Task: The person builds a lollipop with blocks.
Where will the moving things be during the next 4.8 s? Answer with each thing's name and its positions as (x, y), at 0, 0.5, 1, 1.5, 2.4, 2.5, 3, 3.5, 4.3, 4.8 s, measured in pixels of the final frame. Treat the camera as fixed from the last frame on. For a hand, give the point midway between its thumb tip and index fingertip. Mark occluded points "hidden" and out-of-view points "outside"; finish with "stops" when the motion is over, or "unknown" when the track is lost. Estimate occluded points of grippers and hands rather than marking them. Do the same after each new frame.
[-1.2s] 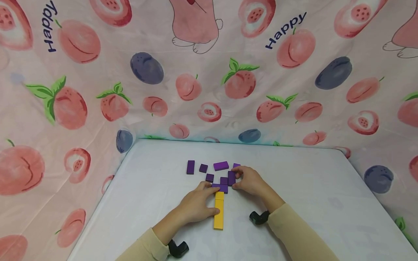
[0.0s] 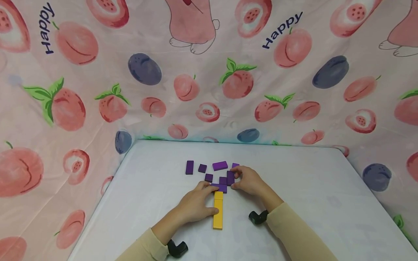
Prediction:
left hand: (220, 198) (220, 197) (219, 194) (214, 187) (211, 179) stops

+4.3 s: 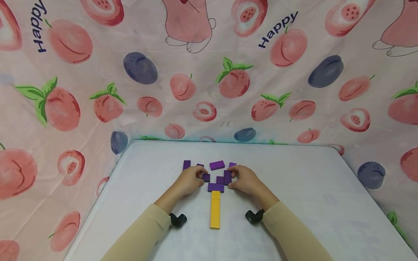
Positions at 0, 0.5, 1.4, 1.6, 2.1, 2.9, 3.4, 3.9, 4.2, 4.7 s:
left hand: (207, 177) (209, 177) (212, 177) (212, 177) (213, 177) (212, 176) (208, 173) (201, 167) (197, 165) (191, 164)

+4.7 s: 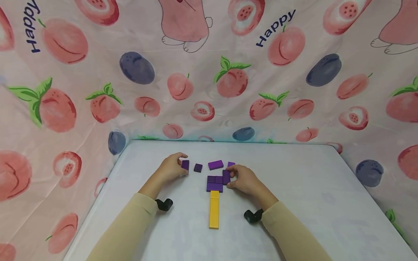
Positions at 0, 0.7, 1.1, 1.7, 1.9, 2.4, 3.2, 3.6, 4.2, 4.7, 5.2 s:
dark purple rectangular block: (185, 167) (185, 167) (185, 167) (187, 169) (190, 170) (197, 173) (202, 177) stops
left hand: (189, 164) (187, 167) (187, 168) (190, 170) (192, 171) (199, 175) (204, 178) stops

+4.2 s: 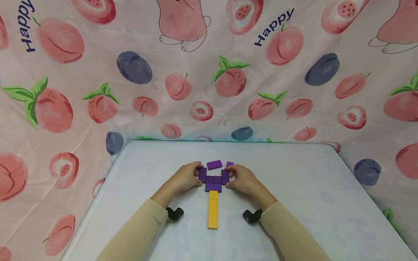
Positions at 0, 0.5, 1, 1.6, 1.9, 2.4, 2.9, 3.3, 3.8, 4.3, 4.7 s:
left hand: (204, 175) (205, 176) (205, 176) (205, 176) (205, 176) (201, 173) (198, 170) (196, 167) (196, 164) stops

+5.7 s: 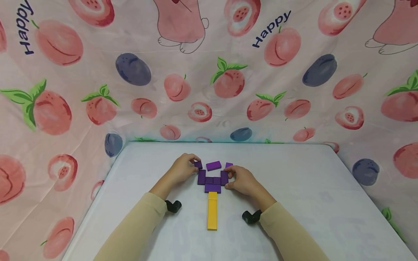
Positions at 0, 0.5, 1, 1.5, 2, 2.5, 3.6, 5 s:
dark purple square block: (198, 165) (204, 167) (208, 169) (209, 173) stops
left hand: (201, 165) (206, 167) (210, 169) (211, 171) (211, 172) (211, 172) (207, 171) (203, 178)

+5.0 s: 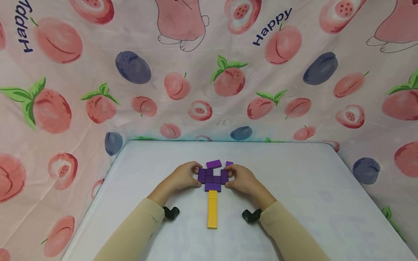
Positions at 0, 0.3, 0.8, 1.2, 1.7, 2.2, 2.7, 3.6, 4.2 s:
right hand: (225, 177) (225, 177) (225, 177) (225, 177) (226, 176) (228, 175) (232, 170) (233, 166) (231, 165)

